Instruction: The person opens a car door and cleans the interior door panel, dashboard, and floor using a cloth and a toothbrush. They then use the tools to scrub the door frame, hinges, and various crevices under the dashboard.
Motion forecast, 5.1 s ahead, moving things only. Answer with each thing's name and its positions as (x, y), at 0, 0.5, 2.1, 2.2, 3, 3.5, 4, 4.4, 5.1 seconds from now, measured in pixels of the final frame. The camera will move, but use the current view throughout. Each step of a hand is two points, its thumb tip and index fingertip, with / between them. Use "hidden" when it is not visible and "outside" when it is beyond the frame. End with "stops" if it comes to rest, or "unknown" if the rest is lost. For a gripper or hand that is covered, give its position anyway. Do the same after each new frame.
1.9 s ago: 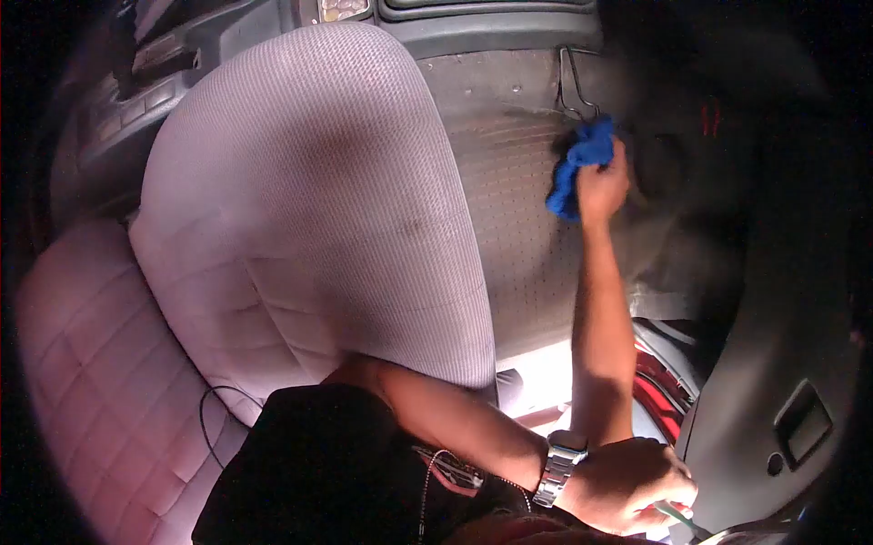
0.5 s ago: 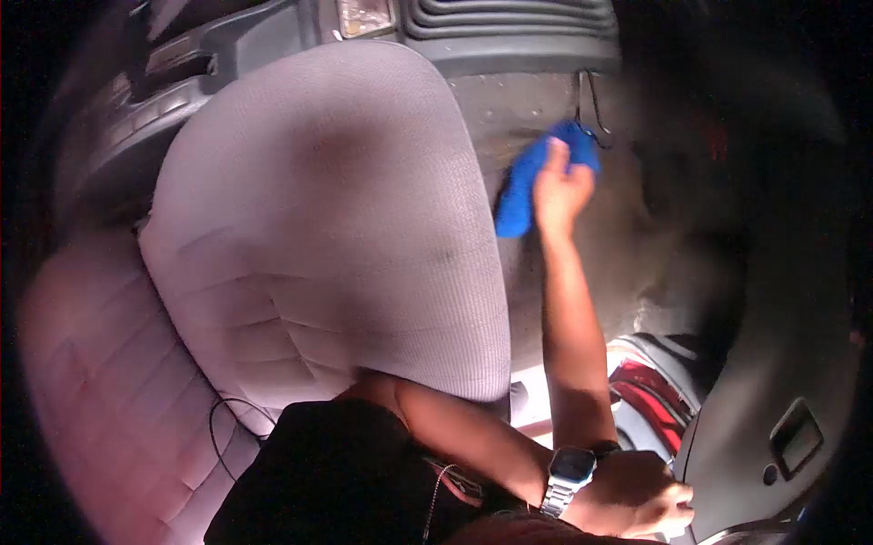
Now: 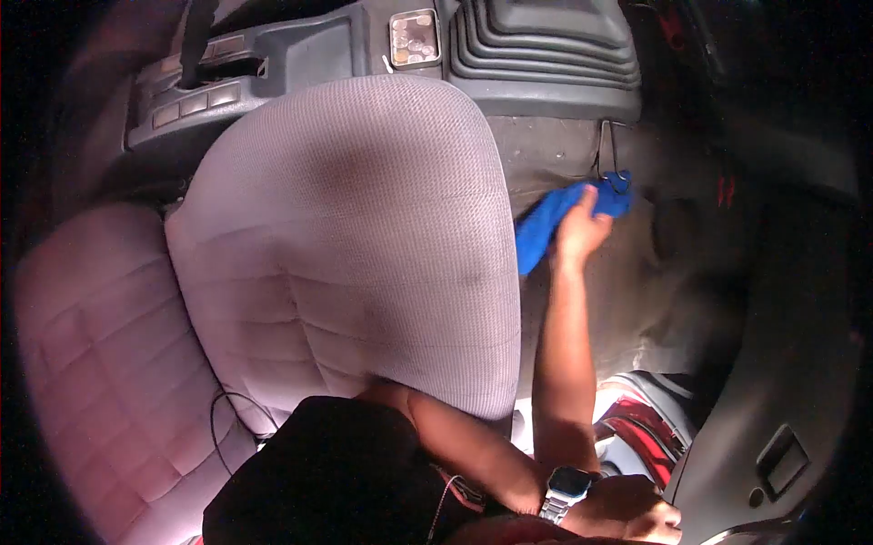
blue microfiber cloth: (565, 207) (568, 183) (522, 168) (511, 166) (518, 297) (524, 258) (536, 291) (520, 266) (527, 298)
right hand: (582, 184)/(576, 191) (546, 169)/(546, 187) (520, 189)/(529, 183) (495, 196)/(506, 181) (501, 317)/(492, 295) (481, 265)/(486, 247) (489, 316)/(487, 289) (486, 296)/(486, 274) (504, 324)/(499, 312)

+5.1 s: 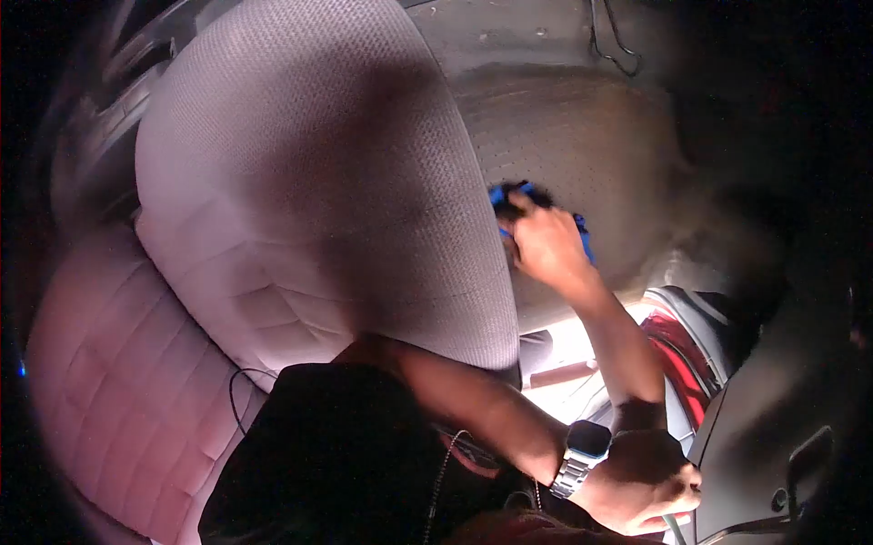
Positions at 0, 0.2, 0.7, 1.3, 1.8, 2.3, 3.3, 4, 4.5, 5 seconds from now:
blue microfiber cloth: (537, 207) (561, 214) (553, 219) (544, 219) (545, 260) (537, 278) (558, 283) (603, 312) (540, 335) (484, 352)
mint green toothbrush: (681, 519) (680, 520) (680, 525) (670, 530) (668, 538) (658, 540) (641, 544) (622, 537) (654, 457) (674, 453)
right hand: (513, 240)/(506, 226) (481, 192)/(475, 171) (489, 231)/(483, 208) (494, 251)/(484, 233) (509, 297)/(507, 275) (506, 311)/(508, 295) (550, 294)/(559, 299) (619, 302)/(623, 308) (567, 325)/(572, 334) (565, 317)/(572, 322)

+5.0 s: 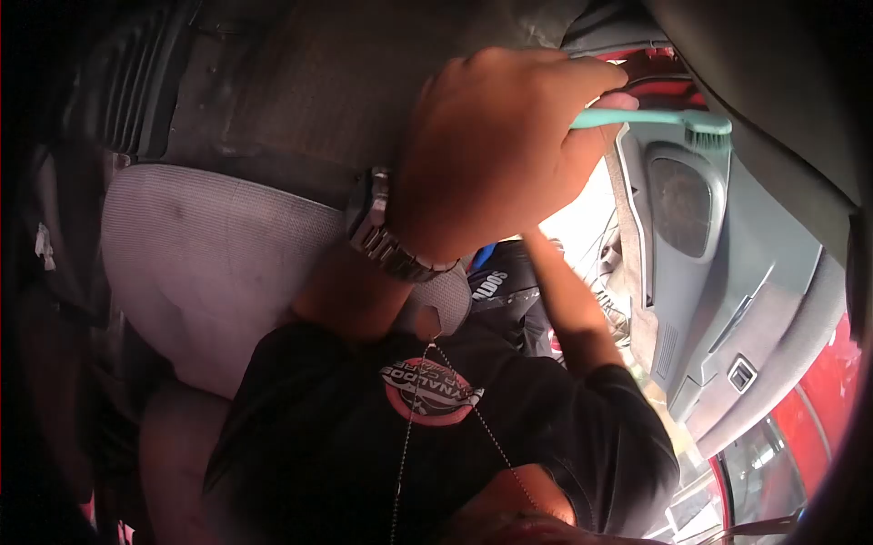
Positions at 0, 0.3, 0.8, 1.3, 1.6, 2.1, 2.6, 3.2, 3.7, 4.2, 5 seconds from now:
blue microfiber cloth: (483, 255) hidden hidden hidden hidden hidden (546, 132) (583, 65) (570, 72) (560, 58) (575, 68)
mint green toothbrush: (634, 117) (627, 110) (642, 131) (659, 153) (644, 138) (638, 146) (619, 95) (646, 194) (645, 238) (629, 241) (626, 239)
left hand: (606, 127)/(615, 95) (598, 117)/(608, 82) (609, 138)/(615, 109) (620, 153)/(626, 128) (610, 147)/(613, 117) (609, 135)/(634, 107) (540, 67)/(638, 21) (561, 159)/(640, 115) (573, 199)/(635, 164) (572, 220)/(631, 171) (567, 213)/(624, 168)
right hand: (513, 163)/(528, 160) (494, 200)/(518, 183) (490, 211)/(511, 183) (532, 130)/(542, 118) (508, 186)/(525, 169) (540, 109)/(557, 105) (576, 77)/(584, 84) (623, 48)/(629, 51) (594, 46)/(604, 32) (573, 47)/(577, 41) (596, 45)/(593, 20)

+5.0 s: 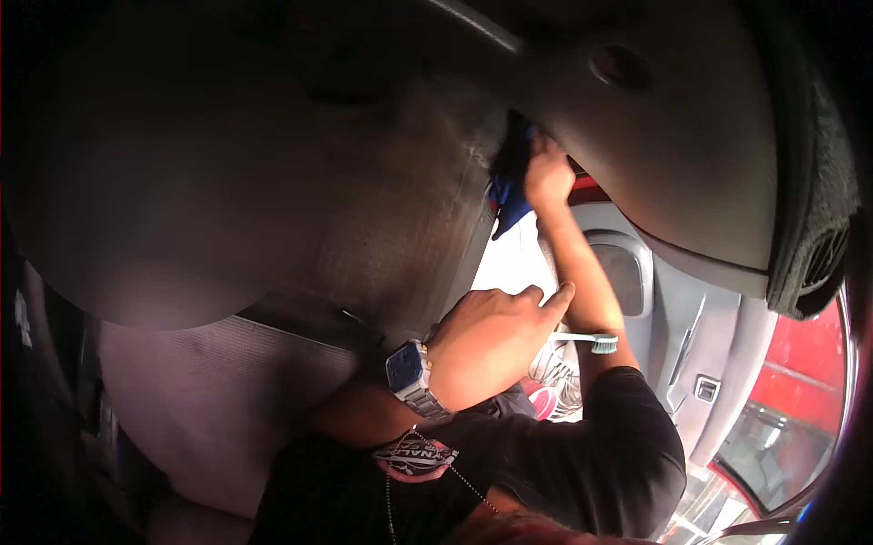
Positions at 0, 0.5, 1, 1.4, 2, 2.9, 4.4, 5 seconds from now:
blue microfiber cloth: (511, 184) (511, 192) (506, 188) (533, 259) (542, 221) (521, 181) (502, 209) (518, 176)
mint green toothbrush: (570, 337) (568, 341) (577, 352) (554, 282) (574, 277) (537, 281) (547, 277) (550, 275)
left hand: (526, 329)/(562, 287) (524, 332)/(552, 278) (533, 348)/(559, 297) (555, 301)/(555, 286) (576, 286)/(575, 269) (542, 290)/(546, 272) (554, 286)/(552, 272) (556, 286)/(557, 272)
right hand: (528, 159)/(525, 136) (526, 161)/(524, 145) (519, 192)/(535, 174) (525, 247)/(524, 247) (545, 225)/(542, 220) (528, 179)/(522, 184) (523, 197)/(507, 195) (515, 179)/(516, 172)

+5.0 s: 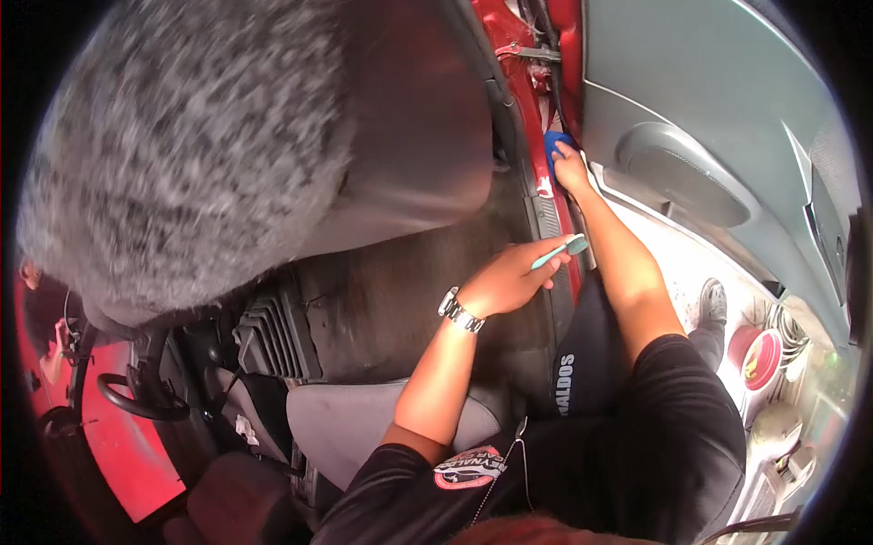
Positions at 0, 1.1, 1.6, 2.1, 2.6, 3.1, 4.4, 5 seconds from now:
blue microfiber cloth: (557, 144) (531, 274) (537, 277) stops
mint green toothbrush: (554, 253) (510, 230) (556, 152) hidden hidden hidden hidden hidden
left hand: (562, 263)/(572, 241) (519, 214)/(537, 216) (555, 240)/(546, 233) (549, 238)/(550, 231) (545, 240)/(547, 230) (548, 243)/(551, 228) stops
right hand: (552, 151)/(554, 142) (528, 259)/(533, 240) (555, 165)/(559, 165) (542, 136)/(548, 145) (544, 149)/(554, 149) (548, 141)/(556, 142) (545, 142)/(553, 147) (546, 149)/(552, 154)

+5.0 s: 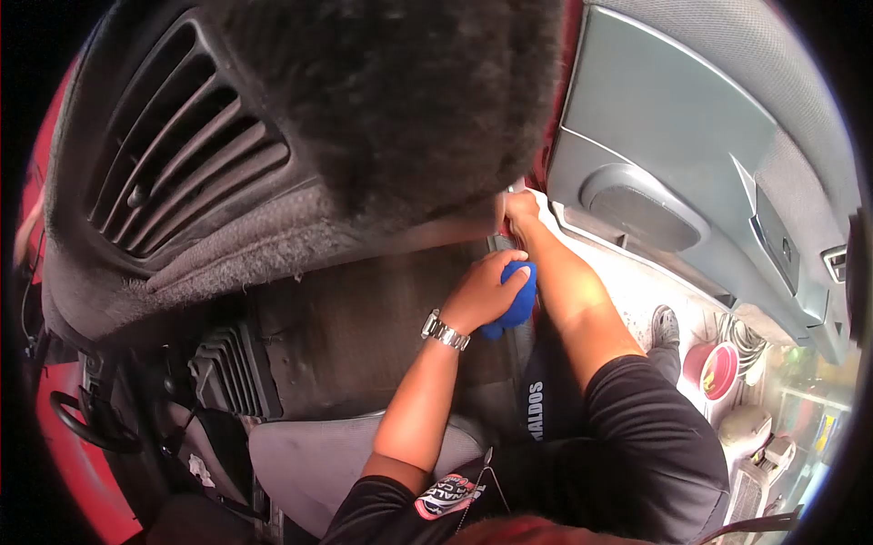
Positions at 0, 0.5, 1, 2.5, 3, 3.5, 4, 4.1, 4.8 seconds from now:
blue microfiber cloth: (514, 300) (510, 291) (508, 291) (529, 277) (508, 209) (517, 196) (512, 173) (512, 178) (509, 202)
mint green toothbrush: hidden (519, 180) hidden (493, 287) (474, 275) (474, 273) (476, 271) (475, 270) (459, 269)
left hand: (525, 271)/(522, 256) (508, 249)/(503, 241) (505, 246)/(503, 238) (494, 238)/(518, 277) (446, 220)/(467, 247) (446, 219)/(469, 249) (453, 222)/(476, 252) (452, 223)/(475, 251) (427, 220)/(458, 246)
right hand: (511, 190)/(514, 195) (524, 193)/(518, 199) (507, 152)/(500, 154) (569, 252)/(562, 249) (486, 66)/(505, 48) (486, 52)/(505, 38) (495, 60)/(487, 23) (487, 28)/outside outside

